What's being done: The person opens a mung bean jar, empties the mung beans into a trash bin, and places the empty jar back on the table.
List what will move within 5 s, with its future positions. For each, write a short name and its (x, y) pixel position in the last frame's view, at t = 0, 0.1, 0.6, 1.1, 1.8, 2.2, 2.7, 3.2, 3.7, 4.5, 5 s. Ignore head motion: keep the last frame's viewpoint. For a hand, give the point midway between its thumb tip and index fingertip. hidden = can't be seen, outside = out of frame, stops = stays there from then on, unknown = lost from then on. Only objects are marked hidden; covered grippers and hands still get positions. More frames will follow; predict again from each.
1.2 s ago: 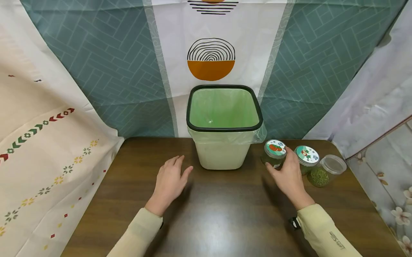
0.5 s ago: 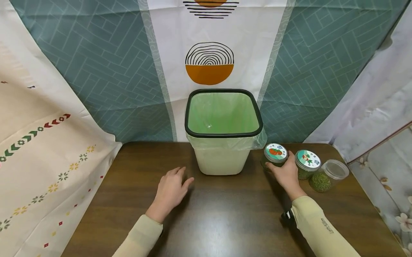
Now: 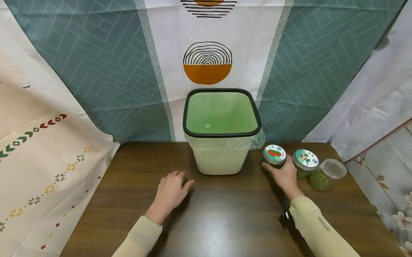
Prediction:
clear plastic jar: (273, 159) (273, 161) (259, 172) (243, 180) (236, 183) stops
jar lid with red fruit sticker: (275, 153) (274, 155) (260, 165) (238, 175) (227, 179) (222, 178) (222, 178) stops
green mung beans: (272, 164) (273, 166) (259, 178) (247, 186) (242, 186) (238, 185) stops
left hand: (188, 177) (189, 177) (198, 173) (219, 174) (230, 176) (226, 175) (225, 177) (226, 179) (226, 178) (223, 177) (224, 183)
right hand: (273, 158) (273, 159) (259, 171) (240, 179) (231, 182) (230, 183) (229, 185) stops

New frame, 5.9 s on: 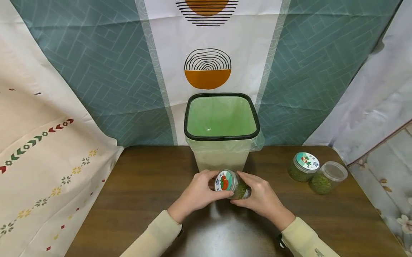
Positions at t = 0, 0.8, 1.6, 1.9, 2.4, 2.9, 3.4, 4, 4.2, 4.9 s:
jar lid with red fruit sticker: (225, 182) (223, 183) (223, 183) (223, 182) (223, 182) (223, 183) (222, 182) (221, 184) (221, 184) (208, 179)
left hand: (226, 187) (224, 183) (223, 183) (226, 186) (224, 185) (225, 183) (225, 184) (225, 185) (225, 184) (208, 179)

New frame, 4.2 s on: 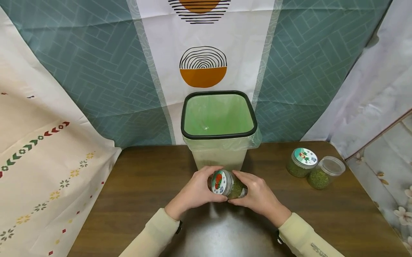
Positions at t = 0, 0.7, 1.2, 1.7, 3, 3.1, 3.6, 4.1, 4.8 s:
clear plastic jar: (233, 186) (236, 179) (239, 177) (243, 177) (246, 175) stops
jar lid with red fruit sticker: (220, 182) (206, 178) (189, 179) (185, 182) (179, 186) stops
green mung beans: (236, 188) (238, 181) (239, 179) (242, 179) (245, 176) stops
left hand: (223, 183) (206, 178) (191, 181) (186, 182) (177, 187) (177, 188) stops
right hand: (230, 187) (236, 181) (241, 180) (243, 180) stops

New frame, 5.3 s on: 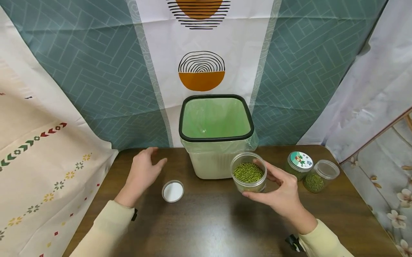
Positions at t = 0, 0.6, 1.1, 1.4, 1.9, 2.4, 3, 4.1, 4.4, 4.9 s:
clear plastic jar: (249, 173) (272, 147) (282, 117) (277, 108) (275, 97) (266, 93) (263, 92) (256, 93) (254, 93) (253, 94)
green mung beans: (248, 174) (268, 151) (279, 123) (274, 115) (274, 104) (268, 98) (266, 96) (260, 98) (257, 98) (256, 99)
left hand: (160, 154) (174, 113) (178, 116) (173, 115) (177, 114) (178, 114) stops
right hand: (250, 178) (272, 154) (281, 125) (275, 115) (273, 103) (265, 97) (262, 94) (258, 96) stops

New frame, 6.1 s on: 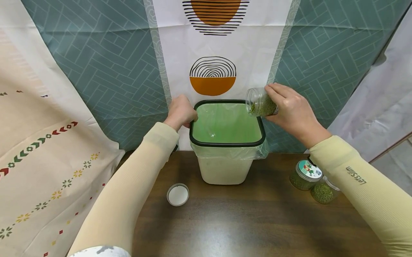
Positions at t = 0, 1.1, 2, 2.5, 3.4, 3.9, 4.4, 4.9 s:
clear plastic jar: (263, 102) (260, 102) (260, 102) (263, 98) (264, 93) stops
green mung beans: (265, 107) (261, 108) (260, 108) (263, 104) (263, 100) stops
right hand: (265, 102) (264, 103) (263, 102) (265, 97) (267, 93) stops

